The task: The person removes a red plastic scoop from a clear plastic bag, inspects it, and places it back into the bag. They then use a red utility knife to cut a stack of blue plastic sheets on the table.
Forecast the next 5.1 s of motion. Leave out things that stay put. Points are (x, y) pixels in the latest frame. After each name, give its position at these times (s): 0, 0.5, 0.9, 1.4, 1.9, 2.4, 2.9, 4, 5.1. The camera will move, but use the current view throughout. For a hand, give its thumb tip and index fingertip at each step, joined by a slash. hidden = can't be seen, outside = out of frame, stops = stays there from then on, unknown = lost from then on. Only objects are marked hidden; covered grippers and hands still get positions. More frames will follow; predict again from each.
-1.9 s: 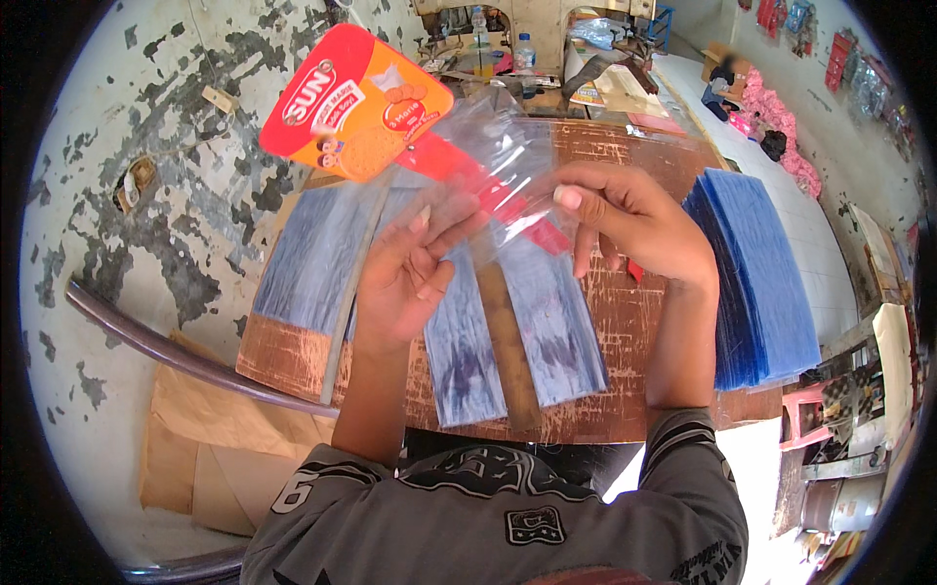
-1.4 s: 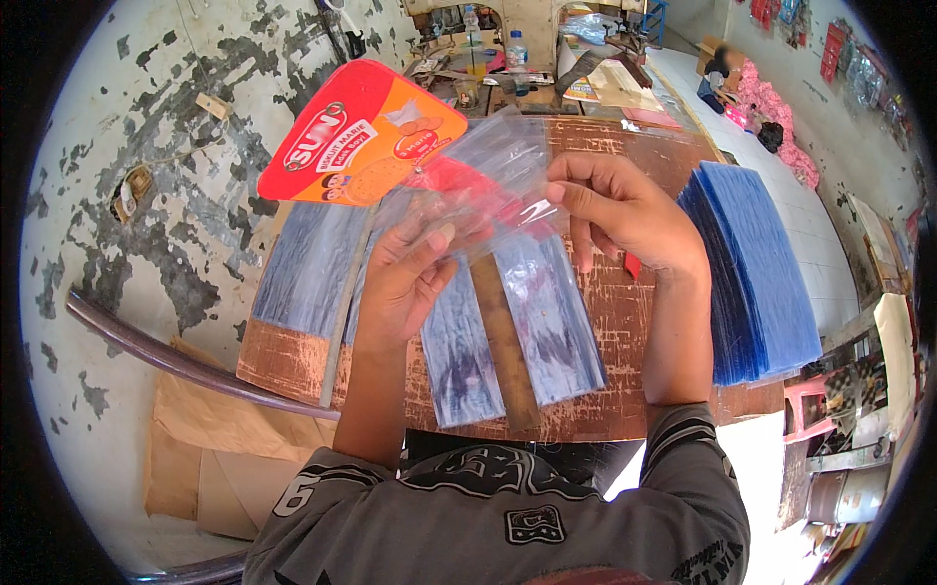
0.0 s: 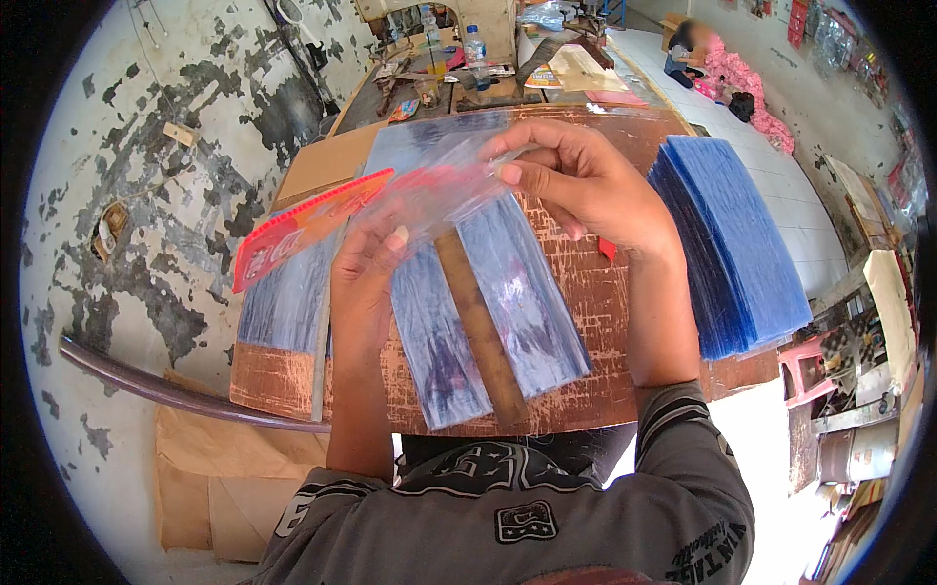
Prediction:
red SUN hanger strip with clear plastic pockets: (413, 187) (409, 173) (414, 174) (401, 179) (402, 177) (403, 174) (402, 172) (413, 218) (410, 215)
left hand: (398, 237)/(393, 202) (391, 230)/(395, 195) (362, 222)/(363, 190) (342, 225)/(347, 190) (339, 228)/(349, 194) (342, 221)/(349, 186) (343, 222)/(354, 192) (371, 250)/(387, 228) (372, 269)/(387, 248)
right hand: (509, 172)/(492, 161) (508, 151)/(485, 174) (535, 120)/(518, 142) (515, 154)/(510, 150) (508, 162)/(501, 151) (508, 166)/(504, 155) (505, 176)/(511, 168) (478, 269)/(465, 270) (483, 217)/(457, 221)

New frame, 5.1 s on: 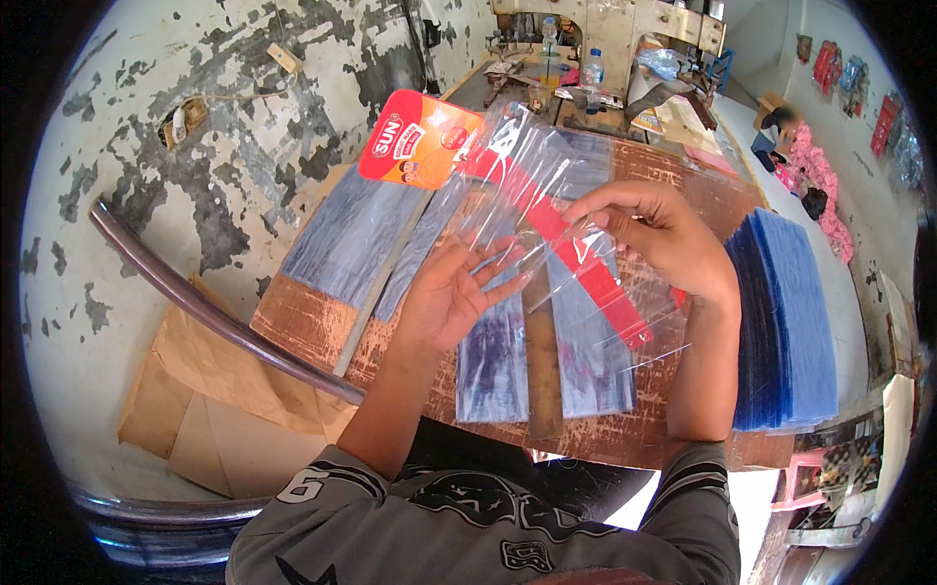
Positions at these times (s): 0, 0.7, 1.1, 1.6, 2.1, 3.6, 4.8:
red SUN hanger strip with clear plastic pockets: (527, 197) (500, 211) (494, 211) (495, 200) (486, 128) (538, 93) (501, 116)
left hand: (467, 239)/(486, 224) (413, 242)/(441, 220) (365, 219)/(390, 180) (391, 188)/(398, 163) (412, 150)/(414, 118) (463, 200)/(445, 157) (491, 194)/(483, 165)
right hand: (601, 221)/(576, 217) (602, 238)/(570, 235) (609, 229)/(583, 222) (627, 205)/(607, 197) (624, 182)/(615, 161) (586, 197)/(574, 192) (557, 219)/(544, 206)

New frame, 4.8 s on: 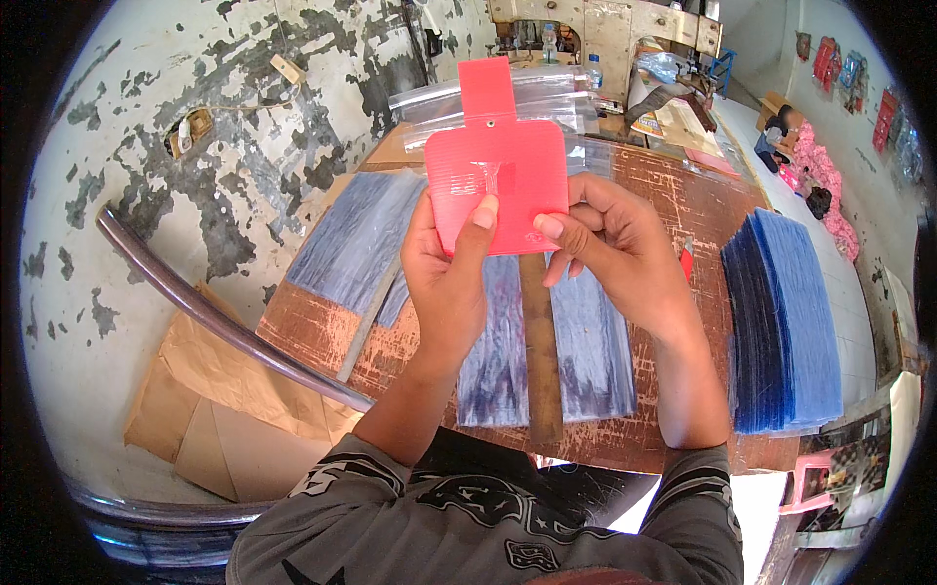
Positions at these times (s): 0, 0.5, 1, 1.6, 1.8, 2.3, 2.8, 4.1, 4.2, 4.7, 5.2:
red SUN hanger strip with clear plastic pockets: (490, 124) (490, 124) (492, 123) (510, 146) (518, 151) (520, 163) (530, 168) (513, 214) (506, 186) (531, 192) (626, 160)
left hand: (483, 200)/(476, 172) (480, 200)/(474, 173) (479, 200)/(475, 175) (500, 215)/(493, 186) (523, 236)/(507, 190) (551, 272)/(522, 199) (547, 261)/(527, 200) (474, 253)/(513, 203) (479, 262)/(520, 195) (510, 277)/(564, 221) (457, 231)/(445, 209)
right hand: (547, 224)/(536, 211) (545, 226)/(534, 216) (545, 225)/(535, 215) (555, 215)/(570, 194) (554, 222)/(558, 197) (557, 233)/(558, 211) (563, 238)/(565, 218) (594, 258)/(553, 187) (592, 255)/(558, 179) (590, 208)/(580, 191) (743, 126)/(719, 110)

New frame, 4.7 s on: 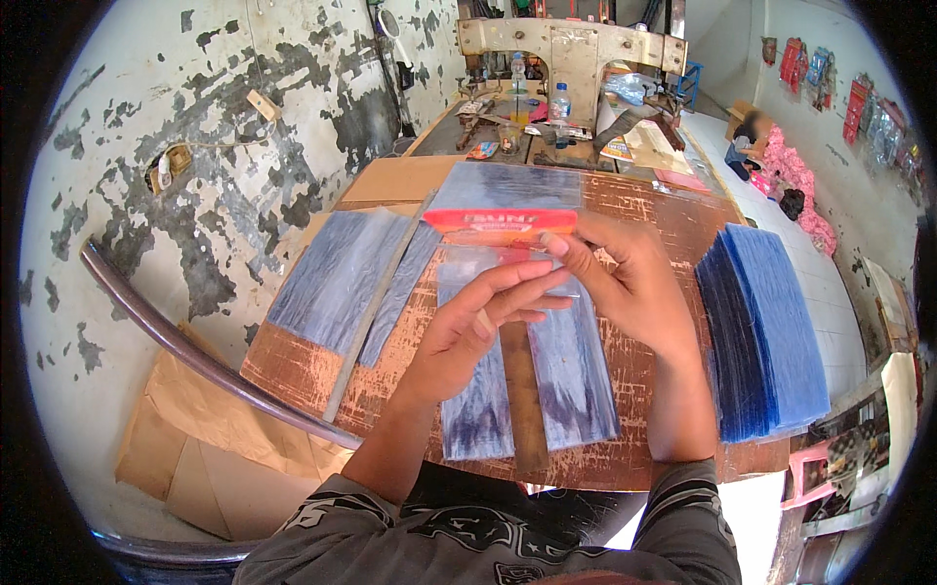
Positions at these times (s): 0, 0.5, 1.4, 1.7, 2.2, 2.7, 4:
red SUN hanger strip with clear plastic pockets: (501, 237) (593, 196) (536, 225) (517, 272) (549, 285) (546, 294) (557, 271)
left hand: (484, 322)/(534, 262) (432, 273)/(419, 251) (379, 298)/(381, 300) (363, 307)/(357, 294) (250, 558)/(474, 582) (226, 559)/outside (422, 354)/(409, 326)
right hand: (558, 250)/(548, 232) (707, 151)/(684, 137) (659, 175)/(652, 165) (637, 223)/(639, 213) (633, 233)/(637, 217) (643, 237)/(645, 214) (663, 216)/(661, 210)

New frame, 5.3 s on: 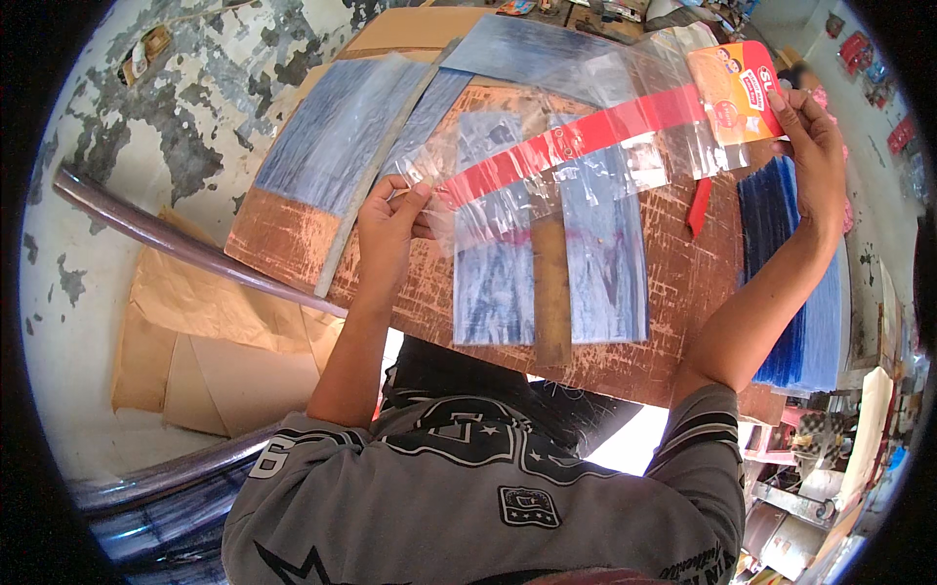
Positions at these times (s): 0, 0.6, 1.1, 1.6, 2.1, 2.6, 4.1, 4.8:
red SUN hanger strip with clear plastic pockets: (586, 135) (594, 135) (607, 132) (615, 124) (634, 117) (646, 123) (621, 122) (625, 128)
left hand: (422, 186)/(418, 190) (415, 185)/(411, 184) (382, 181)/(375, 176) (377, 182)/(368, 173) (358, 171)/(385, 156) (404, 185)/(408, 166) (367, 174)/(366, 154) (370, 173)/(369, 153)
right hand: (779, 98)/(770, 96) (753, 114)/(748, 112) (757, 133)/(761, 116) (762, 124)/(786, 128) (787, 108)/(815, 129) (813, 91)/(798, 76) (756, 107)/(757, 84) (757, 109)/(758, 86)

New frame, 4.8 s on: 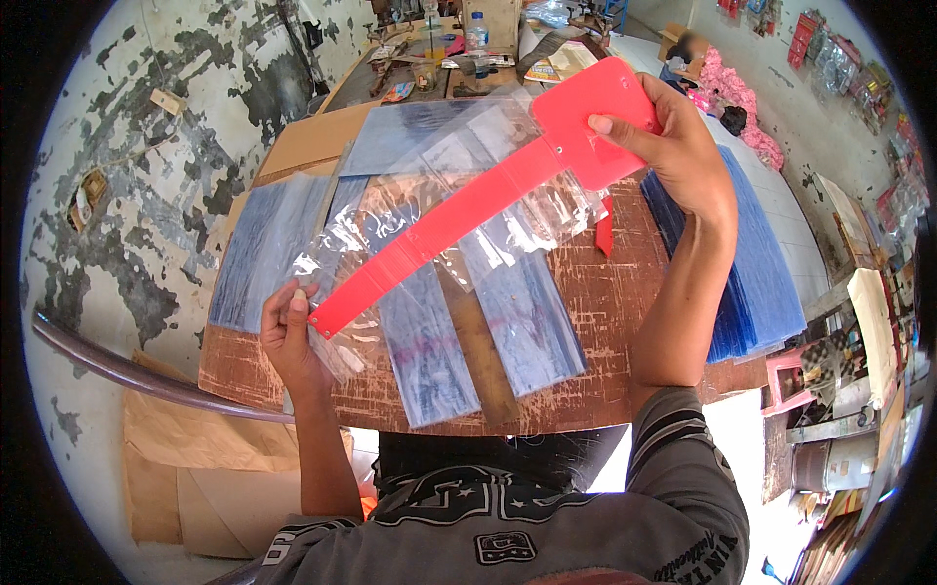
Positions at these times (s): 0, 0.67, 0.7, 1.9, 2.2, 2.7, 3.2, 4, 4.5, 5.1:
left hand: (295, 300)/(292, 281) (293, 299)/(289, 284) (292, 300)/(288, 285) (284, 304)/(287, 282) (283, 302)/(285, 278) (284, 304)/(286, 281) (293, 295)/(295, 277) (300, 300)/(305, 294) (332, 295)/(340, 265) (343, 295)/(349, 269)
right hand: (597, 123)/(599, 97) (602, 126)/(614, 105) (601, 126)/(615, 106) (596, 133)/(628, 107) (592, 142)/(623, 113) (596, 115)/(606, 102) (626, 86)/(613, 107) (646, 78)/(631, 98) (658, 63)/(644, 71) (635, 68)/(635, 77)

